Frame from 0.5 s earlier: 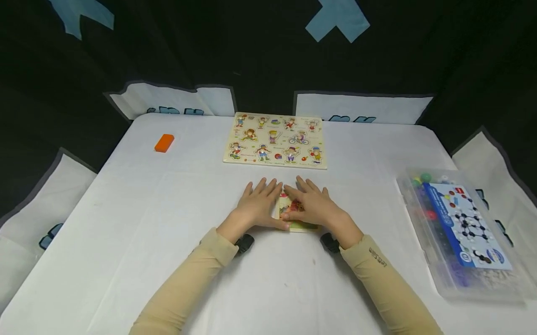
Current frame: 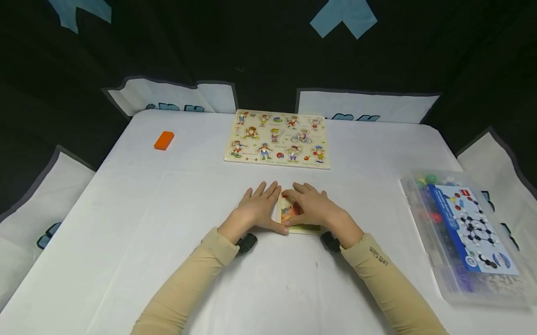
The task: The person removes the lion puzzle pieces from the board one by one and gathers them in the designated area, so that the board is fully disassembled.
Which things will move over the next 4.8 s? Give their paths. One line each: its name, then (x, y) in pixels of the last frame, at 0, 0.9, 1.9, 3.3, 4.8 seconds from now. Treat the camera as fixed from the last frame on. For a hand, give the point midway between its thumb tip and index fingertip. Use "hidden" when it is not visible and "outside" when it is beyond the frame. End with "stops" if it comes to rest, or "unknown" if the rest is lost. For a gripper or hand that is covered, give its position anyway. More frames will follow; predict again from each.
cream puzzle piece with pink mark: (284, 199) (287, 197) (287, 195) (337, 191) hidden
right hand: (276, 208) (278, 201) (279, 200) (332, 194) (292, 202)

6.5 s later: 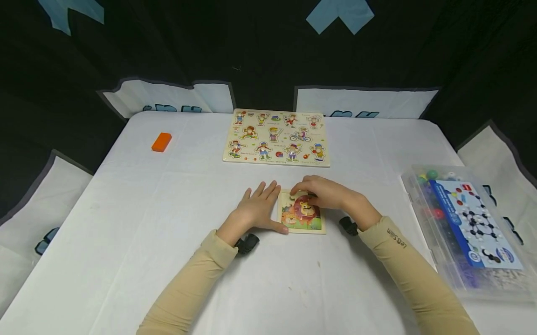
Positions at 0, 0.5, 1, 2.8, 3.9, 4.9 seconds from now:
lion upper mane puzzle piece: (301, 195) (302, 195) (332, 180) hidden hidden (357, 193)
lion ear corner puzzle piece: (314, 199) (314, 199) (314, 199) (313, 199) (315, 197) (377, 194)
right hand: (291, 199) (293, 197) (324, 184) (306, 206) (307, 199) (369, 194)

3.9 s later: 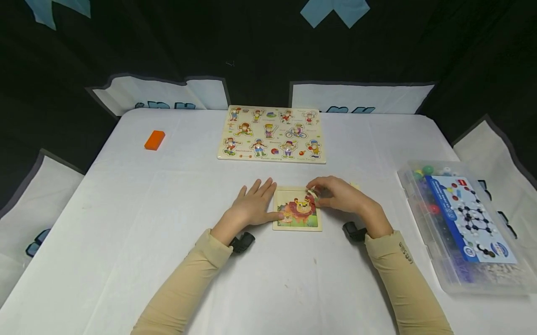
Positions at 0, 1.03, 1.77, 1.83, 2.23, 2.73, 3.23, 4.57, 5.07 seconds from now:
lion ear corner puzzle piece: (311, 195) (373, 191) stops
cub head puzzle piece: (283, 208) (283, 208) (283, 208) (283, 208) (284, 208) (286, 208) (287, 208) (289, 207) (330, 200)
right hand: (303, 196) (366, 191) (319, 190) (309, 194) (283, 209) (283, 209) (283, 208) (284, 201) (321, 196)

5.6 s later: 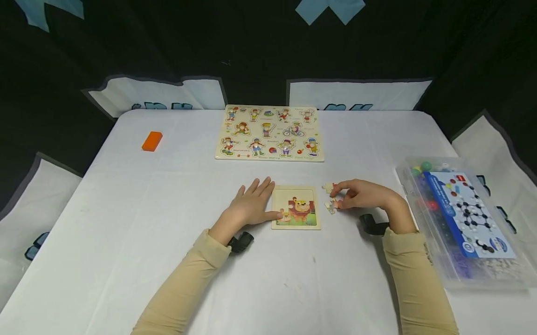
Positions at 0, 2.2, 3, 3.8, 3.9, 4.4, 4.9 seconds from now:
right hand: (327, 202) (290, 201) stops

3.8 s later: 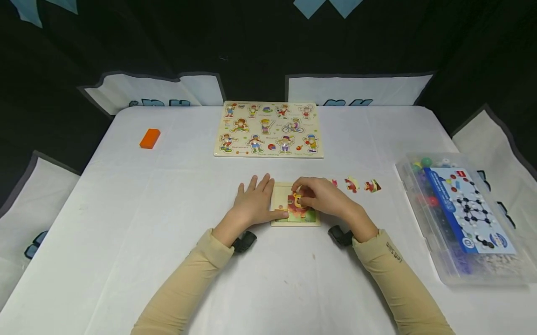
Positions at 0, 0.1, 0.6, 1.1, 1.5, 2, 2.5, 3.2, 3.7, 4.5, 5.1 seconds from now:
lion face and mane puzzle piece: (295, 201) (294, 200) (295, 200) (296, 201) (295, 200) (295, 200) (299, 199) (345, 200) (354, 203) hidden hidden
right hand: (290, 197) (289, 197) (291, 197) (290, 196) (290, 195) (289, 194) (295, 193) (342, 196) (352, 200) (300, 203) (300, 204)

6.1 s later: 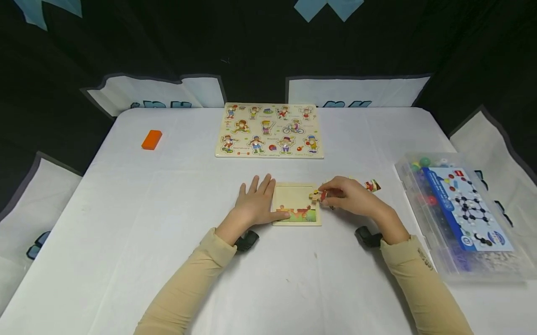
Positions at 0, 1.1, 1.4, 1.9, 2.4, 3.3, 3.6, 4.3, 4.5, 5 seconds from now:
lion cheek edge puzzle piece: (319, 195) (377, 202) stops
cub body corner puzzle piece: (285, 217) (285, 217) (285, 217) (285, 217) (283, 214) (285, 214) (286, 213) (298, 211) (318, 217) (342, 233)
right hand: (314, 196) (370, 203) (366, 200) (304, 199) (278, 213) (281, 211) (282, 209) (293, 206) (313, 209) (334, 224)

